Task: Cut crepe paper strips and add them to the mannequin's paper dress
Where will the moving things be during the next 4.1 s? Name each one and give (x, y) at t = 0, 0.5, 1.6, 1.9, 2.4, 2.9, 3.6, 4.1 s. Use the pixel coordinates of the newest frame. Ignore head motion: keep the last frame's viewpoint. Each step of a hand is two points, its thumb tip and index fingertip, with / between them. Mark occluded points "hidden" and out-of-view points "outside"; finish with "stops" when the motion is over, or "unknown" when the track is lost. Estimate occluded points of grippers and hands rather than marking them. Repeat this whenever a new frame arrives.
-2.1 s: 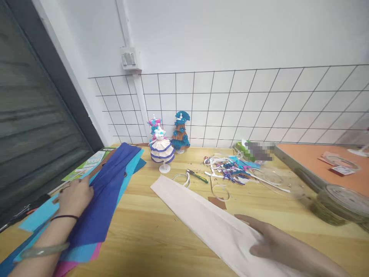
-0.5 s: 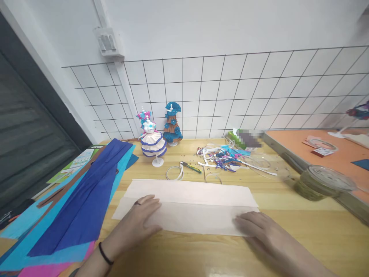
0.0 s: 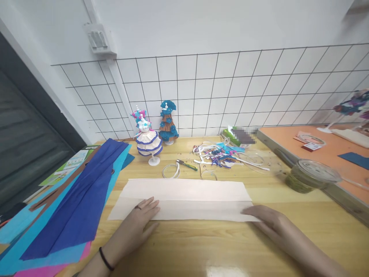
left hand: (154, 221)/(161, 209) (139, 216)/(144, 218) (129, 203)/(127, 208) (128, 201)/(128, 205) stops
right hand: (252, 219)/(243, 216) (254, 213)/(249, 220) (250, 208)/(247, 210) stops

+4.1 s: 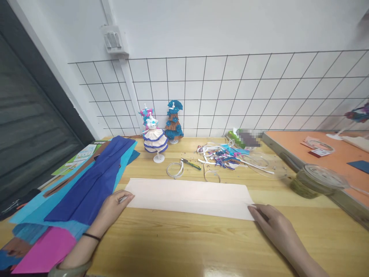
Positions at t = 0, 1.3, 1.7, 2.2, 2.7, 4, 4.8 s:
left hand: (133, 196)/(133, 198) (135, 195)/(133, 198) (134, 196)/(133, 198) (133, 195)/(132, 190) (132, 195)/(129, 187) stops
right hand: (251, 209)/(249, 211) (252, 210)/(249, 211) (252, 211)/(250, 211) (252, 209)/(251, 204) (253, 210)/(253, 204) stops

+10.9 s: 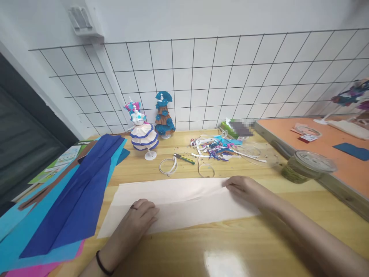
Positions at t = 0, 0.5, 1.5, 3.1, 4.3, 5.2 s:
pale pink crepe paper sheet: (183, 203) (184, 205) (183, 194) (181, 189) stops
left hand: (154, 215)/(160, 213) (156, 220)/(168, 218) (164, 217)/(167, 199) (154, 216)/(163, 219) (124, 203)/(122, 208) (122, 203)/(118, 193)
right hand: (229, 186)/(224, 187) (205, 198)/(208, 202) (199, 160)/(196, 158) (253, 204)/(247, 208) (246, 191)/(245, 193) (246, 192)/(246, 194)

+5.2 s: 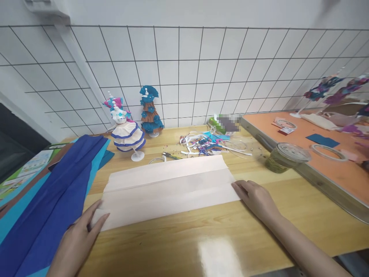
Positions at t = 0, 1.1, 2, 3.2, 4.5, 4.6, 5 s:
left hand: (105, 213)/(100, 201) (99, 215)/(94, 204) (94, 221)/(96, 207) (187, 239)/(185, 210) (161, 231)/(164, 209) (146, 232)/(147, 211) (104, 245)/(108, 223)
right hand: (235, 186)/(234, 188) (236, 187)/(238, 179) (238, 189)/(238, 180) (191, 240)/(183, 212) (226, 219)/(226, 195) stops

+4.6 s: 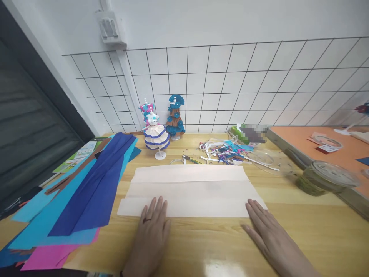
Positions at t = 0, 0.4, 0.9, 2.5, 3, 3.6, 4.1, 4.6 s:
pale pink crepe paper sheet: (191, 190) (193, 191) (188, 190) (184, 191) (183, 188) (181, 193) (186, 190) (186, 190)
yellow and black utility knife: (193, 160) (193, 160) (193, 160) (193, 160) (193, 160) (195, 150) (200, 146) (206, 149)
thin roll of white double-sided tape: (177, 162) (177, 162) (177, 162) (177, 162) (177, 162) (177, 162) (177, 162) (186, 158)
left hand: (165, 221)/(168, 203) (131, 223)/(135, 207) (187, 223)/(193, 205) (184, 222)/(192, 205) unknown
right hand: (245, 230)/(246, 206) (245, 230)/(245, 206) (206, 232)/(200, 207) (252, 229)/(249, 204) (219, 170)/(215, 171) (198, 154)/(198, 151) (207, 145)/(203, 145) (212, 149)/(207, 147)

